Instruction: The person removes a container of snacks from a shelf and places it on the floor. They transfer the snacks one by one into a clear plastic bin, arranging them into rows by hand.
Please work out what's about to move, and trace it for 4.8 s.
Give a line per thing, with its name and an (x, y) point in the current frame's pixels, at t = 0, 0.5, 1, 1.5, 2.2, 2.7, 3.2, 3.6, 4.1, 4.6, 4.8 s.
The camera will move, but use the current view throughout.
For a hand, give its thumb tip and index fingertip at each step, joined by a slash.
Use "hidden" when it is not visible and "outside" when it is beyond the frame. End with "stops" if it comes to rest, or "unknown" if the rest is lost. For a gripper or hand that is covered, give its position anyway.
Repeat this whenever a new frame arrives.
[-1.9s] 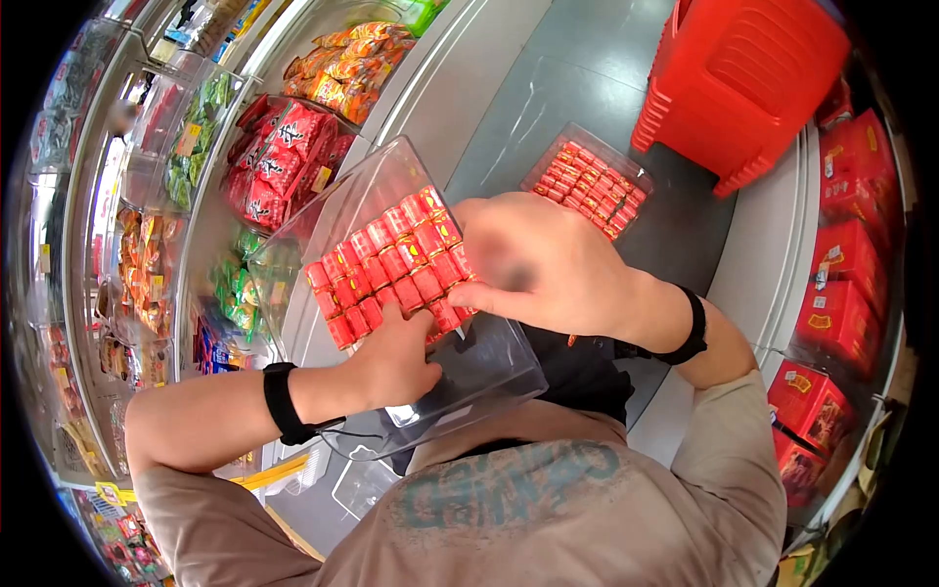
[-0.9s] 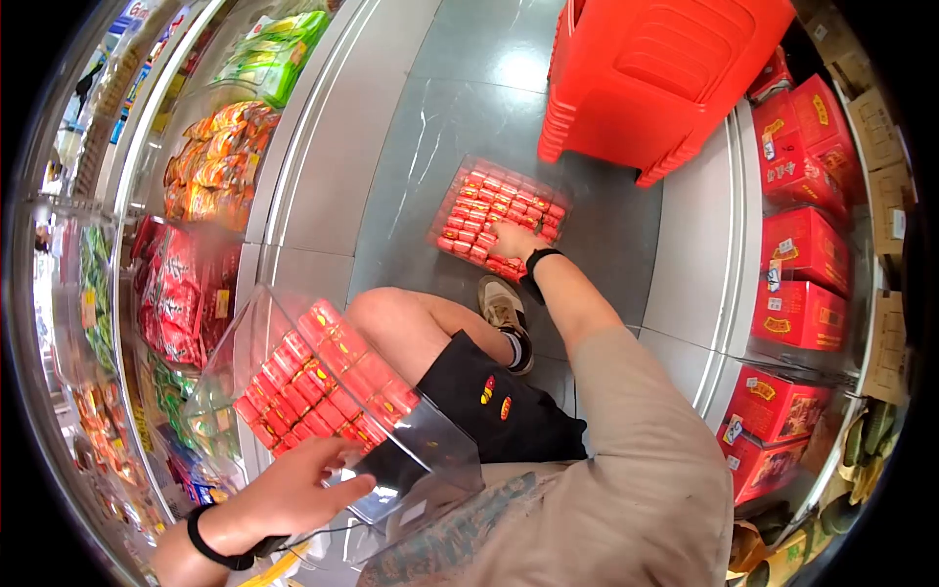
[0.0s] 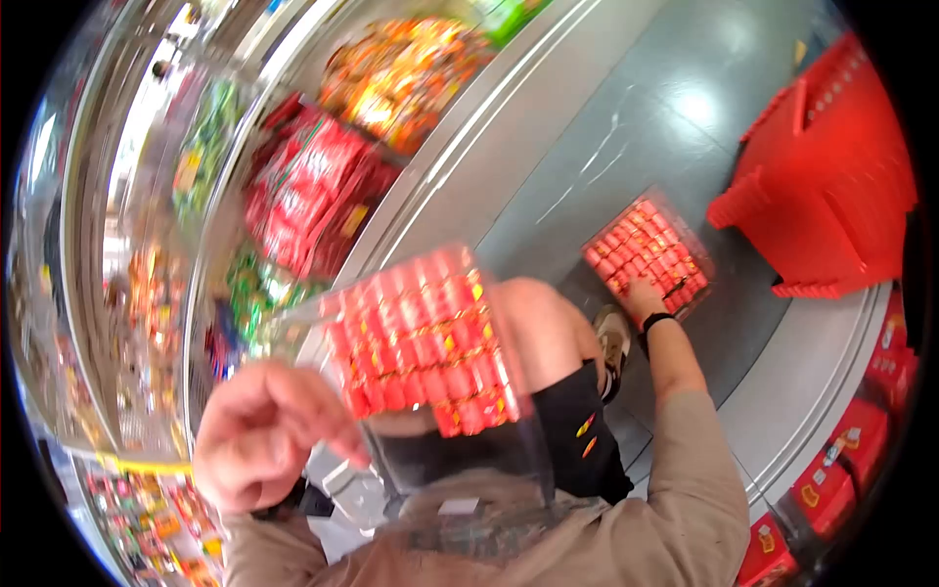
clear plastic bin: (428, 393) (428, 393) (428, 393) (430, 413) (425, 426) (412, 449) (391, 476) (391, 476) (409, 458) (429, 454) (429, 453)
red snack roll with gold ends: (622, 282) (669, 294) (459, 455) (452, 416) (455, 413) (454, 410) (430, 421) stops
red snack roll with gold ends: hidden (699, 281) (516, 417) (558, 399) (568, 393) (576, 403) (524, 422) (436, 440) (394, 422) (404, 413) (405, 412)
left hand: (276, 442)/(308, 428) (370, 484)/(361, 419) (406, 524)/(407, 511) (420, 475)/(414, 450) (426, 501)/(428, 444) (418, 505)/(437, 429) (407, 509)/(415, 420) (392, 533)/(376, 510) (389, 475)/(382, 466) (403, 452)/(403, 433) (412, 448)/(409, 427)
right hand: (618, 295)/(632, 278) (659, 307)/(675, 287) (410, 514)/(439, 467) (457, 501)/(500, 467) (478, 494)/(521, 454) (487, 500)/(517, 471) (477, 522)/(468, 489) (416, 544)/(406, 510) (482, 494)/(483, 471) (496, 499)/(505, 468) (497, 500)/(508, 466)

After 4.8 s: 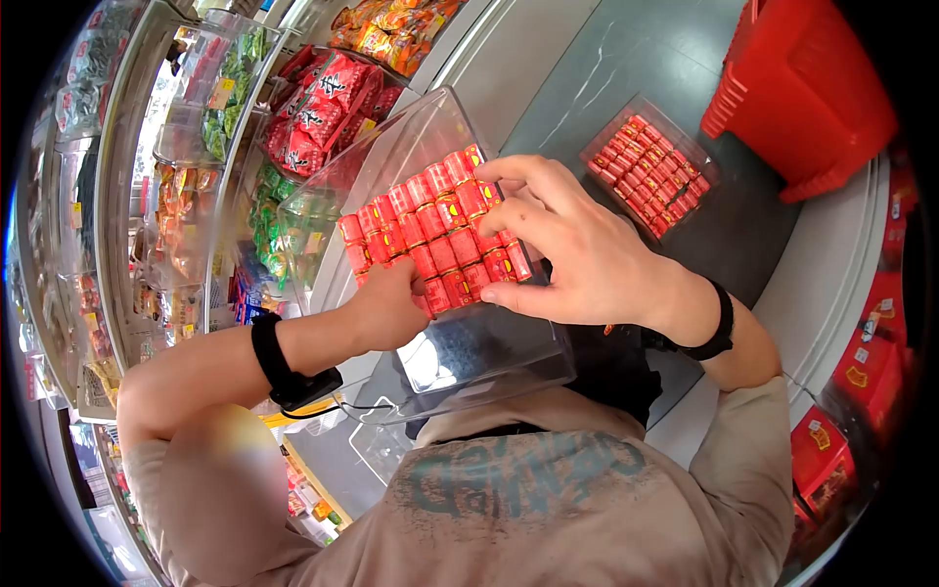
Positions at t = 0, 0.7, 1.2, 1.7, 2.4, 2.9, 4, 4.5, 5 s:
clear plastic bin: (430, 264) (430, 273) (442, 276) (435, 277) (414, 298) (404, 307) (432, 271) (442, 274) (430, 265)
red snack roll with gold ends: (420, 302) (439, 305) (439, 305) (439, 305) (439, 305) (439, 305) hidden hidden hidden
left hand: (422, 312)/(418, 290) (127, 480)/(122, 449) (164, 521)/(156, 520) (170, 492)/(160, 492) (160, 461)/(130, 451) (164, 484)/(134, 469) (50, 310)/(75, 315) (303, 43)/(318, 71) (304, 89)/(311, 121)
right hand: (499, 289)/(503, 234) (498, 280)/(504, 201) (505, 301)/(500, 234) (487, 314)/(483, 234) (455, 333)/(462, 287) (439, 349)/(449, 308) (490, 277)/(494, 243) (489, 259)/(500, 216) (645, 146)/(657, 145)

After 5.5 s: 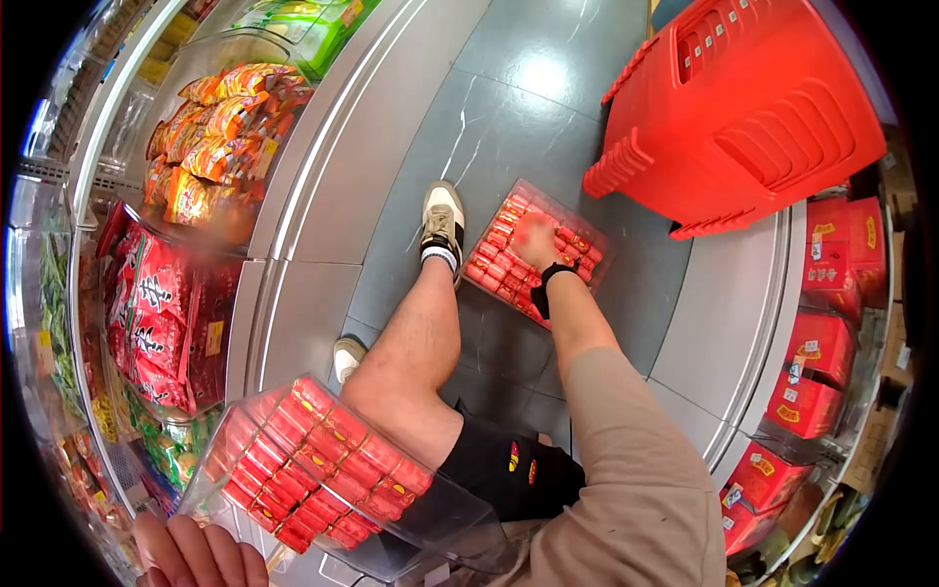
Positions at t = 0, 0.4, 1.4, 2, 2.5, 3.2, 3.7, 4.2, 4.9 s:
clear plastic bin: (345, 484) (345, 484) (345, 484) (348, 489) (346, 496) (346, 498) (337, 508) (325, 513) (339, 505)
red snack roll with gold ends: hidden hidden outside (351, 584) (332, 561) (329, 558) hidden hidden hidden
red snack roll with gold ends: hidden (530, 241) (479, 513) (477, 480) (477, 484) (479, 486) (476, 564) (453, 551) (444, 478)
left hand: (143, 574)/outside (128, 531)/(167, 559) outside outside/(313, 581) (341, 583)/(338, 565) outside/(361, 583) outside outside/(448, 585) (464, 517)/(431, 504)
right hand: (514, 241)/(530, 225) (525, 244)/(535, 235) outside (425, 564)/(429, 548) (433, 568)/(438, 553) (433, 570)/(437, 553) outside outside outside

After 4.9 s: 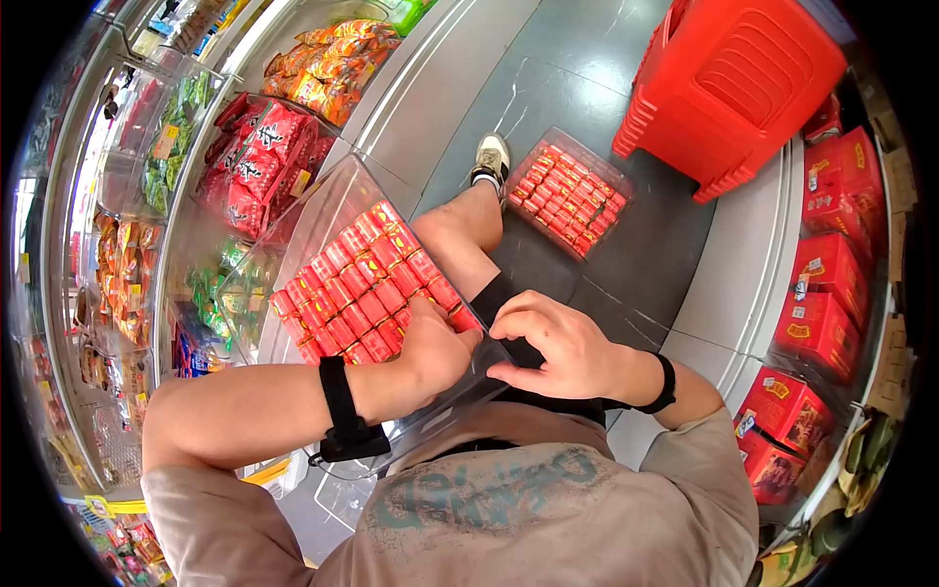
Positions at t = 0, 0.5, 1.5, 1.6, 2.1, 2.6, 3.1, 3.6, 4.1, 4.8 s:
red snack roll with gold ends: hidden hidden hidden hidden (570, 199) (575, 206) (450, 329) (437, 340) stops
red snack roll with gold ends: hidden hidden hidden hidden hidden (595, 204) (476, 324) (470, 328) (495, 329) (498, 308)
left hand: (474, 332)/(447, 317) (483, 346)/(470, 330) (295, 174)/(309, 176) (295, 171)/(309, 176) (269, 215)/(276, 206) (370, 317)/(367, 288) (463, 360)/(438, 320) (451, 350)/(436, 348) (472, 365)/(438, 335) (458, 393)/(437, 359)
right hand: (498, 373)/(498, 332) (591, 208)/(592, 209) (551, 192)/(541, 182) (550, 190)/(540, 180) (566, 211)/(570, 192) (584, 252)/(575, 174) (482, 365)/(455, 308) (478, 359)/(472, 322) (499, 366)/(499, 325) (511, 328)/(506, 309)

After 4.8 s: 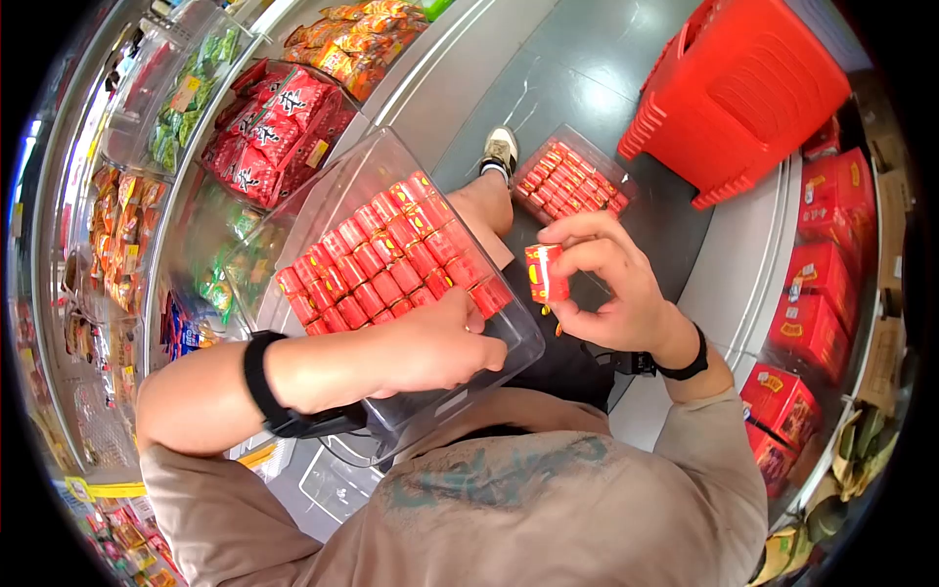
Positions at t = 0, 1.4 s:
red snack roll with gold ends: (547, 273) (460, 325)
left hand: (495, 362)/(467, 330) (470, 343)/(457, 320)
right hand: (554, 295)/(560, 272) (577, 294)/(591, 263)

